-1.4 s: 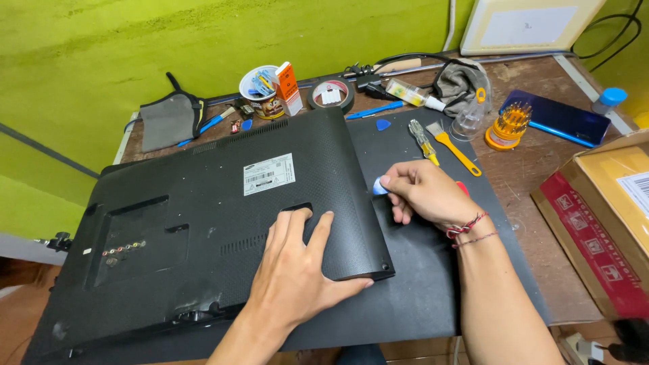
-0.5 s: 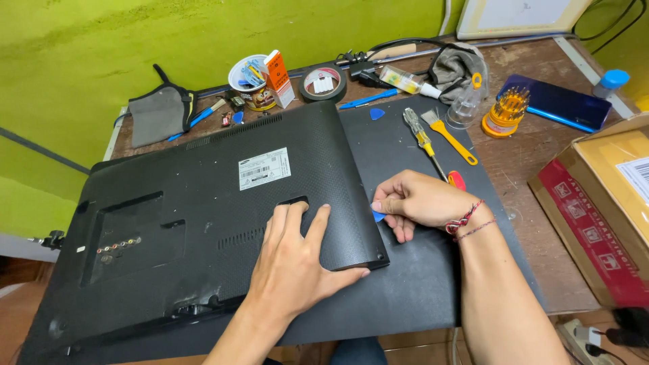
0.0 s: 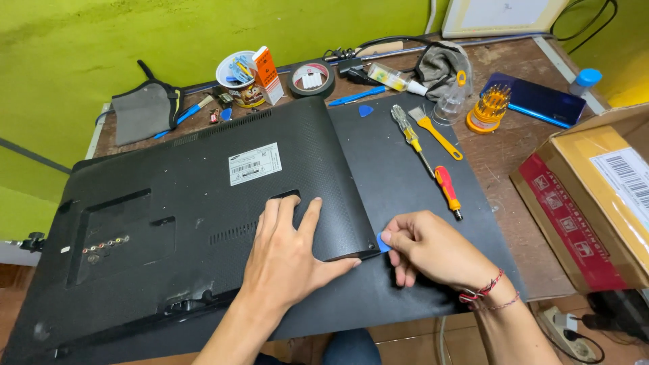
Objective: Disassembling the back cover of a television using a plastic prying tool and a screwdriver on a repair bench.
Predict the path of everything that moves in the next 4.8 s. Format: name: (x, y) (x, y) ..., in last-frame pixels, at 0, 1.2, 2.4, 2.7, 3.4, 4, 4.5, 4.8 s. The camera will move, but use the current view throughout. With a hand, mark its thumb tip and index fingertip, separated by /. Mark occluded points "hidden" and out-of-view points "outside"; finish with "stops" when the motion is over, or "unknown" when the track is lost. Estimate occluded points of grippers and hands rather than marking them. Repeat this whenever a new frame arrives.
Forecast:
blue plastic prying pick: (383, 241) (351, 170) (355, 168) (361, 188) (379, 199) (385, 254) (385, 249) (383, 246)
left hand: (354, 261)/(316, 200) (353, 272)/(315, 210) (353, 271)/(318, 205) (354, 270)/(317, 206) (353, 256)/(317, 193) (353, 258)/(317, 195) (354, 261)/(320, 205) (354, 274)/(320, 215)
right hand: (381, 233)/(392, 256) (348, 158)/(356, 173) (359, 164)/(362, 179) (365, 181)/(367, 193) (376, 191)/(381, 206) (385, 243)/(387, 256) (384, 230)/(387, 247) (378, 232)/(384, 250)

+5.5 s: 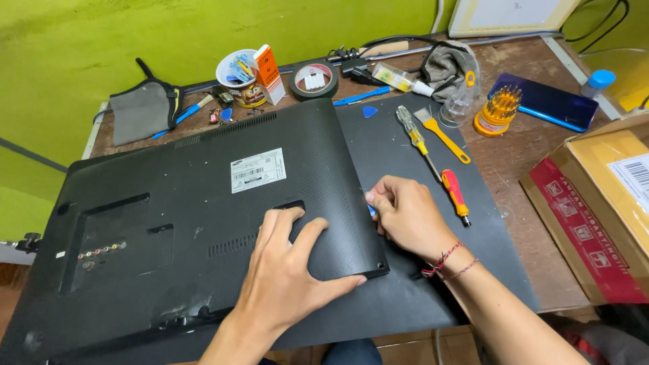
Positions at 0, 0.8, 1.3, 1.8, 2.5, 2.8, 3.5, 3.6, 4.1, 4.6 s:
black flat-screen television: (201, 221) (201, 222) (205, 216) (204, 213) (218, 199) (229, 195) (199, 207) stops
blue plastic prying pick: (371, 210) (368, 204) hidden hidden (390, 190) stops
left hand: (357, 278)/(323, 227) (236, 312)/(207, 270) (22, 299)/(25, 298) (13, 282)/(24, 280) (51, 268)/(55, 262) (136, 294)/(112, 262) (181, 298)/(172, 274) (171, 303)/(162, 279) (173, 293)/(167, 275) (175, 304)/(162, 319)
right hand: (370, 197)/(375, 211) (370, 193)/(372, 196) (359, 185)/(365, 195) (372, 186)/(376, 197) (384, 168)/(381, 170) stops

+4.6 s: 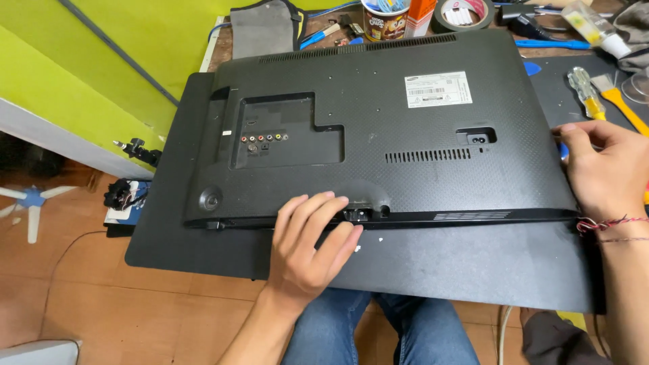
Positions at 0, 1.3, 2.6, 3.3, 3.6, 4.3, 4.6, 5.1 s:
left hand: (357, 221)/(346, 232) (312, 250)/(335, 244) (369, 247)/(361, 226) (372, 299)/(346, 247) (240, 285)/(209, 255) (160, 277)/(130, 278) (334, 238)/(315, 215) (419, 218)/(403, 162)
right hand: (568, 128)/(555, 132) (568, 128)/(555, 131) (571, 128)/(555, 134) (569, 127)/(555, 131) (571, 129)/(556, 132) (570, 131)/(557, 133) (577, 134)/(557, 131) (561, 143)/(551, 136)

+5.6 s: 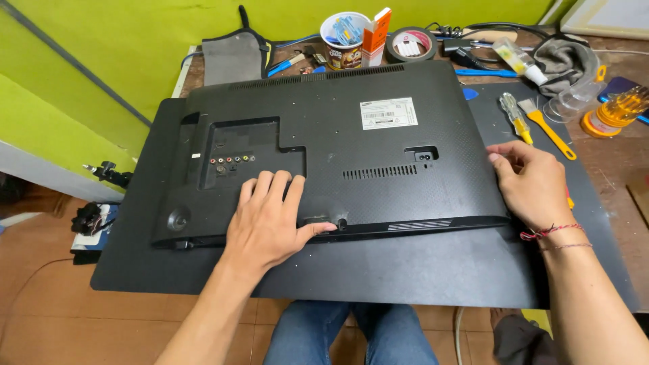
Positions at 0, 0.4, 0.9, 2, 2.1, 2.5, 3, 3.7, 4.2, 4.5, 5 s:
black flat-screen television: (335, 149) (335, 148) (338, 147) (350, 147) (350, 147) (353, 147) (355, 147) (355, 148) (356, 144) stops
blue plastic prying pick: hidden hidden (508, 222) (411, 229) (406, 229) (386, 234) (374, 238) (362, 243) (362, 241) (362, 237) (365, 236)
left hand: (334, 226)/(298, 182) (334, 227)/(299, 180) (340, 223)/(303, 177) (366, 217)/(320, 178) (368, 218)/(322, 178) (376, 217)/(325, 185) (380, 215)/(327, 191) (381, 218)/(329, 197) (381, 213)/(326, 186) (379, 207)/(325, 182) (381, 210)/(326, 181)
right hand: (495, 158)/(487, 156) (494, 160)/(488, 157) (522, 212)/(514, 219) (417, 227)/(422, 232) (412, 228)/(417, 231) (393, 230)/(396, 231) (382, 232)/(382, 237) (368, 235)/(372, 241) (370, 233)/(370, 240) (367, 234)/(371, 239) (362, 240)/(360, 260)

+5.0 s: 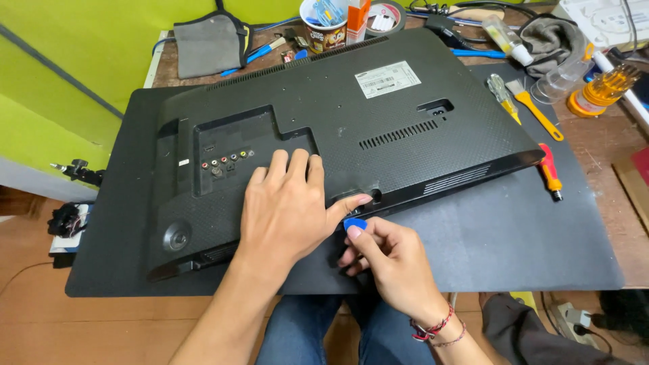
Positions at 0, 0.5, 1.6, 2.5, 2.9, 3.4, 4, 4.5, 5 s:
black flat-screen television: (341, 128) (339, 126) (341, 134) (335, 134) (321, 138) (312, 138) (312, 133) (322, 129) (321, 128)
blue plastic prying pick: (354, 225) (411, 208) (421, 206) (411, 203) (412, 204) (413, 203) (405, 208) (447, 186) (493, 163)
left hand: (369, 198)/(311, 169) (365, 195)/(308, 170) (371, 207)/(314, 174) (249, 253)/(213, 199) (225, 255)/(198, 210) (216, 264)/(173, 201) (203, 240)/(165, 203) (210, 240)/(171, 196) (213, 239)/(166, 192)
right hand: (351, 229)/(350, 251) (412, 209)/(399, 231) (413, 204)/(405, 230) (412, 205)/(406, 217) (413, 205)/(408, 218) (413, 207)/(411, 212) (404, 210)/(400, 213) (426, 216)/(407, 235) (431, 193)/(502, 130)

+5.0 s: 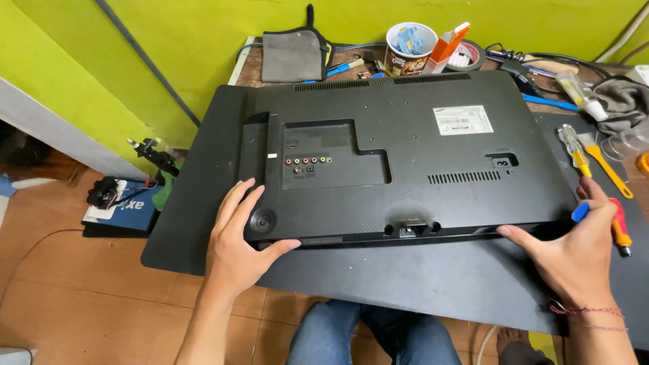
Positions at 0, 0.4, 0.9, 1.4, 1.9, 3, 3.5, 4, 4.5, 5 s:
black flat-screen television: (417, 152) (420, 152) (422, 152) (387, 150) (389, 150) (391, 152) (391, 151) (390, 153) (393, 154) (397, 148)
blue plastic prying pick: (580, 212) (611, 216) (590, 210) (574, 215) (559, 213) (565, 216) (566, 216) (570, 216) (574, 212) (613, 216)
left hand: (295, 239)/(262, 188) (296, 239)/(264, 188) (296, 238)/(269, 191) (276, 214)/(256, 192) (385, 222)/(373, 194) (383, 216)/(373, 207) (450, 231)/(432, 201) (508, 236)/(487, 179) (509, 231)/(489, 177) (514, 226)/(496, 174)
right hand: (508, 230)/(591, 182) (535, 206)/(600, 212) (524, 215)/(583, 214) (500, 239)/(558, 211) (492, 248)/(557, 214) (499, 241)/(560, 222) (500, 242)/(563, 225) (498, 239)/(561, 217) (499, 244)/(563, 220) (527, 236)/(588, 213)

